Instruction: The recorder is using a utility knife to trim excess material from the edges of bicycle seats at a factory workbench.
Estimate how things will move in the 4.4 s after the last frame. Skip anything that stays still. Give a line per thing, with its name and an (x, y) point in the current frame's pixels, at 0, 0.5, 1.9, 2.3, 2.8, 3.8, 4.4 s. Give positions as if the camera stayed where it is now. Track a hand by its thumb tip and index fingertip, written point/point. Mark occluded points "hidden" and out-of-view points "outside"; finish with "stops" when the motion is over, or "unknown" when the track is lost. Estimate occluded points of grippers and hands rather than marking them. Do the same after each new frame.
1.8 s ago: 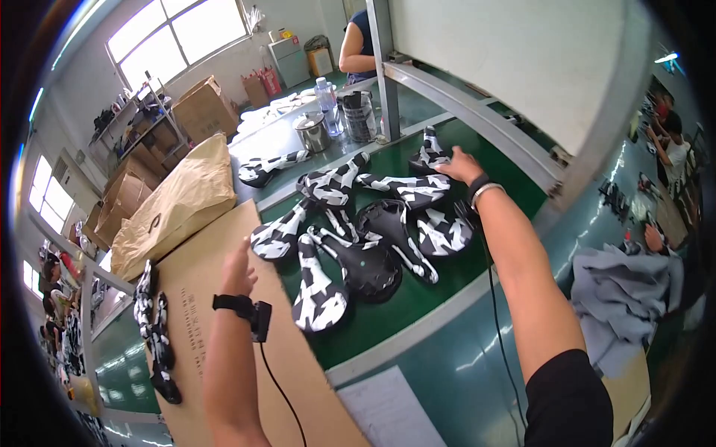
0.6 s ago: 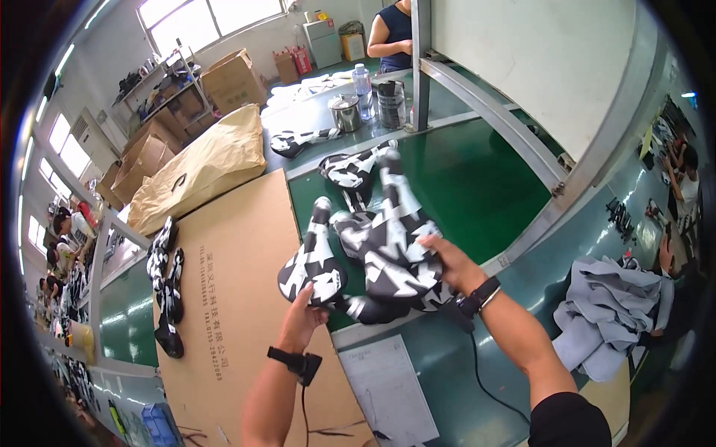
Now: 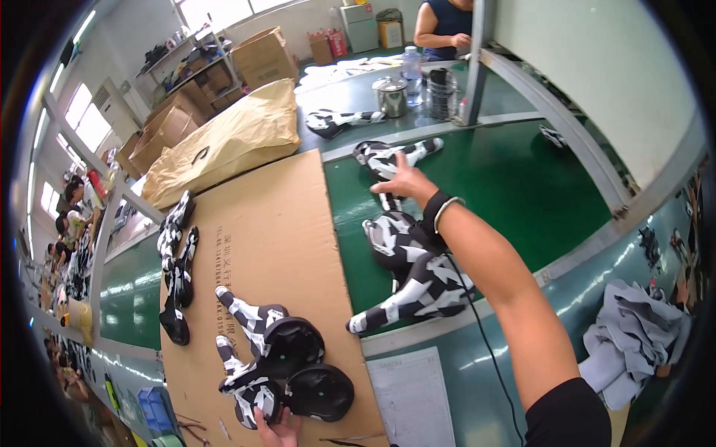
black-and-white bicycle seat: (392, 156) (374, 191) hidden hidden hidden (277, 287) (277, 287)
left hand: (257, 412)/(270, 403) (259, 408)/(272, 399) outside outside (330, 427)/(328, 425) (311, 406)/(309, 400) (298, 443)/(295, 438)
right hand: (372, 191)/(404, 152) (367, 226)/(384, 179) (293, 387)/(259, 375) outside outside outside outside

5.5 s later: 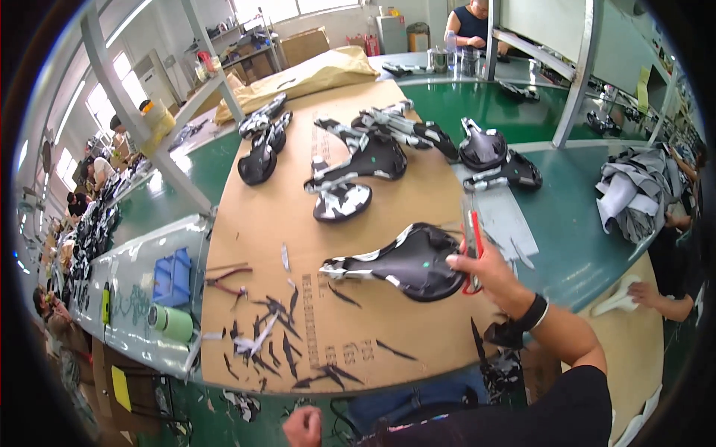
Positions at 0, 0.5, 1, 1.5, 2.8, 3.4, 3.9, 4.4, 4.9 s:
red utility knife: (473, 240) (439, 326) (432, 307) (445, 311) (428, 290) (438, 327) (440, 334) (422, 348) (457, 362)
black-and-white bicycle seat: (408, 263) (383, 340) (393, 332) (392, 333) (386, 330) (383, 326) (378, 320) (371, 344) (378, 368)
left hand: (316, 412)/(317, 412) (401, 357)/(364, 312) (421, 333)/(391, 301) (419, 337)/(395, 304) (400, 318)/(401, 309) (394, 313)/(395, 304) (365, 318)/(357, 291) (364, 350)/(355, 332) (372, 379)/(351, 378)
right hand: (450, 261)/(460, 249) (434, 344)/(434, 317) (457, 321)/(429, 295) (461, 324)/(426, 311) (429, 307)/(426, 270) (454, 348)/(437, 315) (448, 351)/(442, 318) (429, 371)/(427, 333) (446, 381)/(458, 345)

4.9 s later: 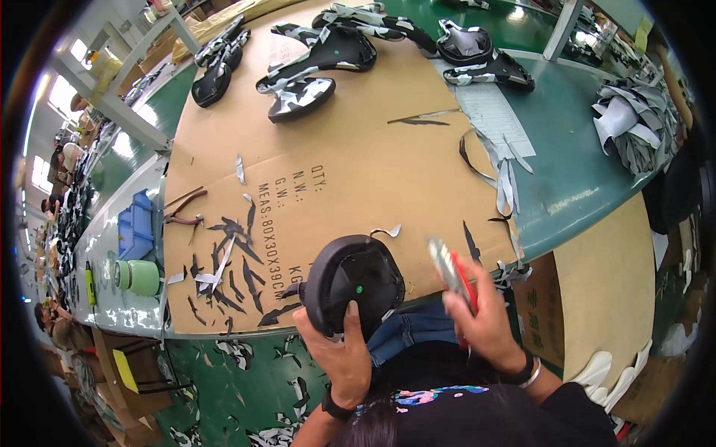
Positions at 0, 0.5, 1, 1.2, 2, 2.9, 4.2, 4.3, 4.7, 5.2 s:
red utility knife: (454, 279) (386, 215) (473, 152) (472, 157) (450, 175) (437, 243) (447, 195) (449, 195) (438, 227) (434, 267)
black-and-white bicycle seat: (354, 288) (364, 270) (212, 90) (170, 67) (177, 64) hidden hidden hidden hidden hidden
black-and-white bicycle seat: (330, 56) (330, 56) (330, 56) (330, 56) (334, 188) (340, 269) (357, 256) (365, 258) (371, 249) (371, 243)
left hand: (349, 304)/(324, 304) (357, 313)/(337, 291) (235, 122)/(254, 125) (175, 79)/(188, 77) (292, 216)/(318, 162) (388, 282)/(368, 233) (389, 260)/(350, 225) (387, 258)/(350, 220) (387, 239)/(388, 227) (389, 232)/(388, 222)
right hand: (441, 304)/(454, 256) (398, 247)/(393, 210) (465, 172)/(469, 150) (462, 183)/(465, 160) (445, 191)/(444, 175) (451, 261)/(414, 236) (433, 219)/(433, 192) (437, 221)/(436, 196) (447, 249)/(436, 205) (442, 304)/(442, 254)

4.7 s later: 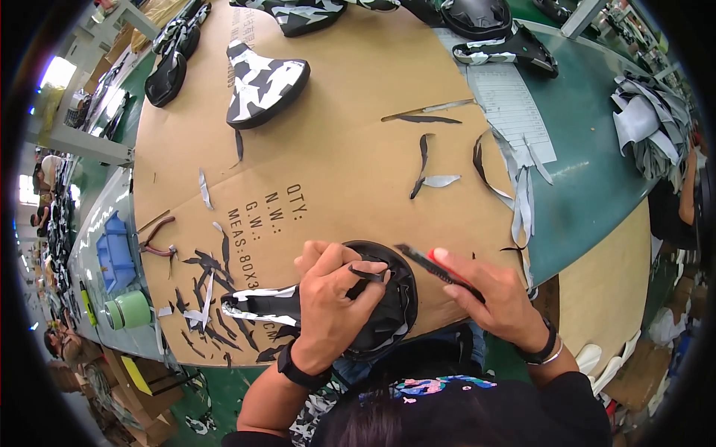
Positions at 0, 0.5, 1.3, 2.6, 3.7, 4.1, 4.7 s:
red utility knife: (441, 270) (433, 307) (410, 299) (523, 176) (473, 256) (480, 301) (449, 311)
black-and-white bicycle seat: (265, 87) (265, 87) (265, 87) (265, 87) (380, 257) (384, 292) (387, 301)
black-and-white bicycle seat: (364, 302) (364, 302) (324, 303) (208, 125) hidden hidden hidden
left hand: (380, 278)/(382, 267) (383, 277)/(382, 268) (323, 307)/(318, 281) (188, 113)/(217, 114) (373, 336)/(354, 306) (419, 312)/(418, 247) (417, 313)/(398, 261)
right hand: (449, 292)/(440, 248) (441, 343)/(443, 295) (420, 324)/(412, 279) (513, 208)/(521, 167) (458, 284)/(466, 242) (476, 317)/(481, 283) (448, 335)/(456, 300)

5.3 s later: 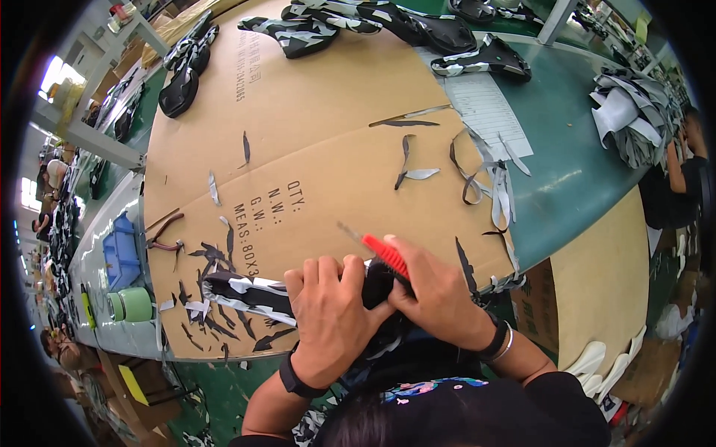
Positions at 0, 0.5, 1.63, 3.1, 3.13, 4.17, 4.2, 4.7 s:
red utility knife: (383, 253) (409, 230) (436, 280) (423, 344) (423, 346) (496, 168) (490, 168) (484, 179)
black-and-white bicycle seat: (364, 293) (375, 287) (375, 285) (346, 330) (347, 332) (217, 147) (199, 141) hidden
left hand: (390, 299)/(361, 274) (387, 258)/(386, 249) (383, 264)/(378, 257) (345, 341)/(318, 338) (346, 342)/(319, 340) (188, 141)/(199, 138) (170, 130)/(177, 129) (326, 53)/(328, 40)
right hand: (395, 282)/(390, 234) (410, 265)/(409, 217) (456, 301)/(435, 266) (424, 366)/(424, 325) (426, 367)/(426, 327) (497, 191)/(500, 156) (489, 195)/(490, 165) (475, 201)/(478, 178)

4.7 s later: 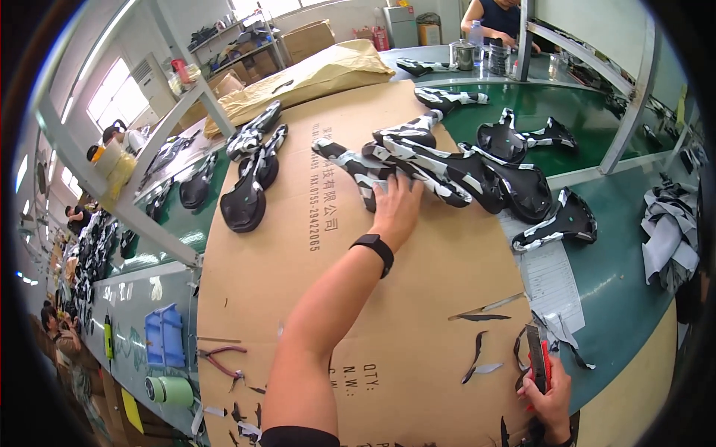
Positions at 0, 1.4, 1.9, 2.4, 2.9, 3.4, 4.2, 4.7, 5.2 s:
red utility knife: (539, 360) (493, 425) (492, 426) (464, 425) (475, 409) (488, 430) (473, 446) outside outside
black-and-white bicycle seat: (367, 173) (414, 435) (417, 436) (406, 443) outside outside (408, 438) (391, 445) outside
left hand: (410, 200)/(413, 185) (445, 442)/(419, 409) (446, 443)/(422, 411) outside/(423, 428) (451, 443)/(446, 428) (445, 435)/(443, 433) (414, 433)/(406, 407) (387, 438)/(376, 421) outside
right hand: (527, 380)/(535, 358) (498, 432)/(478, 425) (500, 434)/(473, 428) (451, 442)/(471, 413) (460, 435)/(469, 407) (490, 442)/(477, 428) outside/(479, 435) outside/(457, 445) outside

